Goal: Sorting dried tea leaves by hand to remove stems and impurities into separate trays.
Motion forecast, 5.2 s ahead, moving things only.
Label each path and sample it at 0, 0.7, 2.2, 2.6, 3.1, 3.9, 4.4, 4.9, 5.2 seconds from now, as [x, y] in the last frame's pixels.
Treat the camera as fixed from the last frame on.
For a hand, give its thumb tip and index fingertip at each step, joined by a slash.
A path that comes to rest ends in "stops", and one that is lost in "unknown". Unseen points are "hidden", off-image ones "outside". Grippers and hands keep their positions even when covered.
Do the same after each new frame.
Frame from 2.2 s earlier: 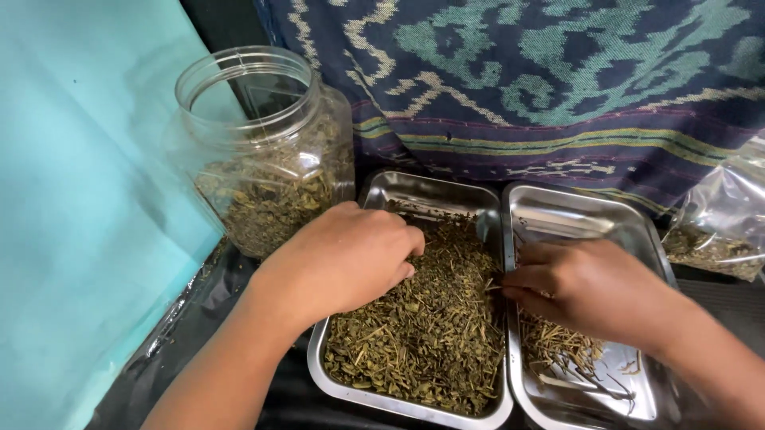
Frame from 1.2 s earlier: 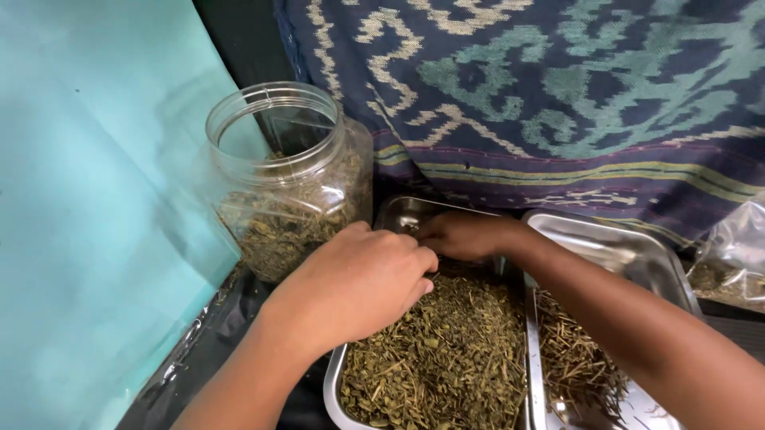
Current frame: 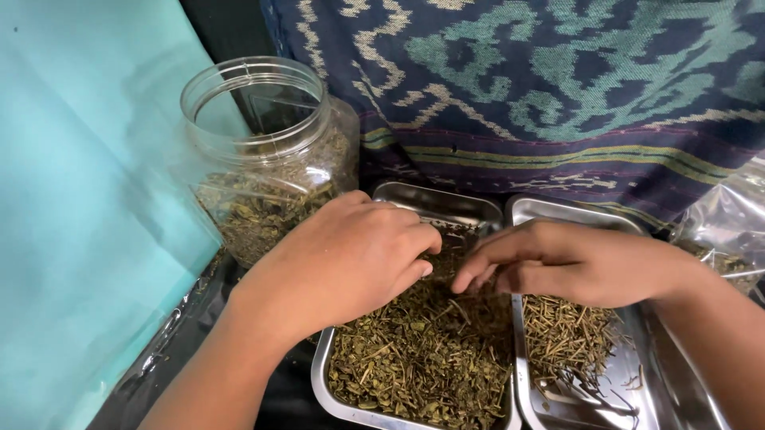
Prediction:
left hand: [428, 272]/[422, 265] [424, 272]/[420, 264] [428, 286]/[421, 270] [426, 284]/[402, 282] [423, 281]/[412, 272] [419, 279]/[400, 267] [420, 282]/[402, 271] [417, 290]/[411, 266] [416, 283]/[404, 280]
right hand: [502, 276]/[452, 292] [453, 248]/[433, 249] [487, 288]/[484, 281] [548, 303]/[542, 305] [444, 261]/[436, 258] [418, 245]/[410, 251] [439, 263]/[437, 261] [547, 292]/[540, 293] [530, 245]/[511, 240]

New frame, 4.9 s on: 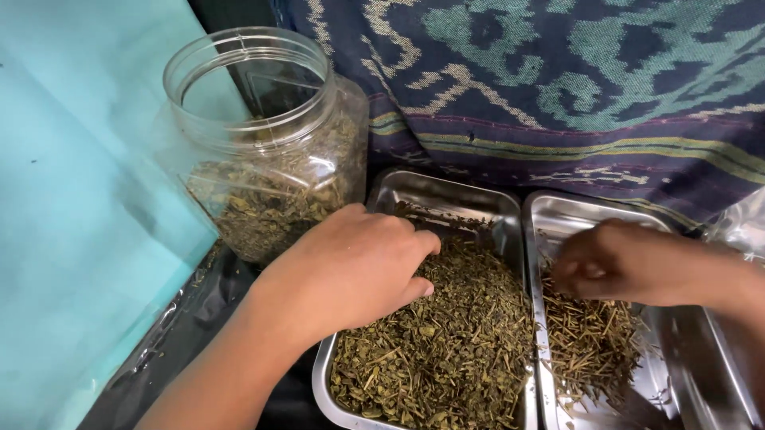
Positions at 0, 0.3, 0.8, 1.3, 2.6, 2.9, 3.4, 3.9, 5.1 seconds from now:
left hand: [429, 292]/[422, 265] [428, 285]/[414, 281] [431, 283]/[423, 276] [438, 308]/[421, 301] [441, 296]/[434, 287] [440, 297]/[414, 297] [436, 307]/[433, 287] [440, 317]/[428, 300] [451, 345]/[443, 318]
right hand: [566, 294]/[558, 294] [550, 244]/[529, 237] [472, 238]/[469, 247] [569, 276]/[612, 281] [431, 247]/[425, 258] [449, 267]/[452, 279] [532, 302]/[468, 304] [548, 366]/[523, 335] [544, 376]/[565, 355]

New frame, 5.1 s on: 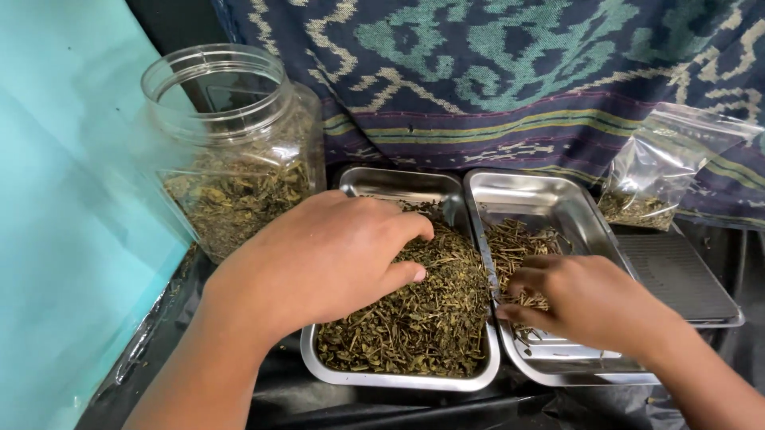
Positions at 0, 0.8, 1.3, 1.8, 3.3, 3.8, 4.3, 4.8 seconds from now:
left hand: [415, 278]/[407, 263] [419, 254]/[408, 242] [415, 250]/[415, 229] [436, 255]/[422, 248] [407, 231]/[394, 236] [406, 233]/[395, 229] stops
right hand: [501, 314]/[516, 297] [499, 296]/[519, 303] [477, 255]/[466, 244] [454, 260]/[449, 251] [404, 236]/[414, 231] [422, 224]/[422, 229] [411, 222]/[414, 222] [413, 216]/[416, 216]

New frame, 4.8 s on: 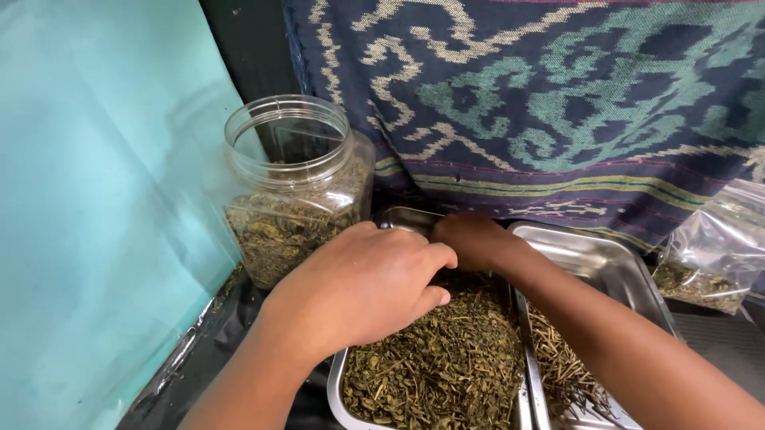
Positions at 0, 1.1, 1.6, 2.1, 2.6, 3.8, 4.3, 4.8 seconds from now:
left hand: [444, 293]/[437, 280] [445, 296]/[439, 281] [443, 291]/[434, 283] [445, 293]/[433, 281] [443, 298]/[441, 278] [437, 296]/[435, 278] [440, 301]/[444, 272] [440, 294]/[444, 263]
right hand: [451, 261]/[454, 262] [491, 277]/[521, 282] [428, 270]/[439, 272] [424, 275]/[452, 273] [561, 304]/[576, 306] [472, 263]/[466, 271] [570, 293]/[562, 297] [490, 303]/[478, 300]

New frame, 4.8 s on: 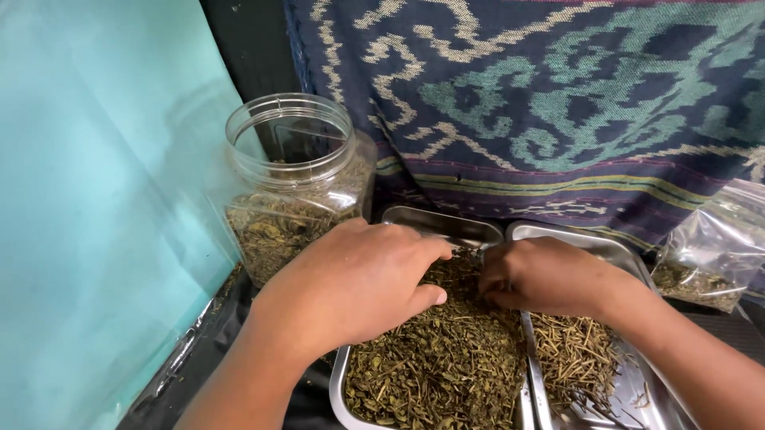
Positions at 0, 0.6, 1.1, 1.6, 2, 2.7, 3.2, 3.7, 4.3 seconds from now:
left hand: [441, 293]/[445, 262] [441, 295]/[445, 264] [444, 300]/[451, 260] [441, 300]/[445, 264] [443, 302]/[448, 264] [444, 301]/[448, 264] [443, 302]/[448, 262] [443, 300]/[446, 268] [444, 303]/[440, 278]
right hand: [489, 302]/[477, 299] [539, 307]/[549, 316] [504, 311]/[491, 311] [537, 306]/[529, 285] [520, 334]/[519, 335] [522, 338]/[516, 331] [589, 327]/[576, 330] [475, 325]/[463, 308] [490, 352]/[501, 354]

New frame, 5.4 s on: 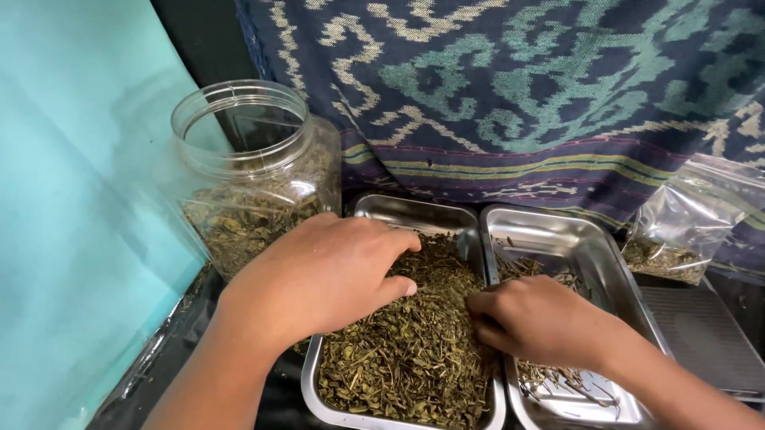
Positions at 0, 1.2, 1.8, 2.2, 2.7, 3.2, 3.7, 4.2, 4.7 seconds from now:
left hand: [410, 285]/[414, 255] [400, 280]/[419, 240] [405, 285]/[417, 249] [404, 277]/[405, 259] [404, 280]/[396, 270] [406, 283]/[398, 264] [409, 286]/[394, 270] [407, 282]/[403, 260] [407, 284]/[401, 263]
right hand: [476, 329]/[492, 328] [379, 359]/[392, 351] [543, 309]/[532, 292] [423, 267]/[413, 249] [392, 264]/[401, 271] [396, 283]/[392, 283] [434, 268]/[410, 270] [424, 382]/[440, 347] [420, 332]/[410, 309]

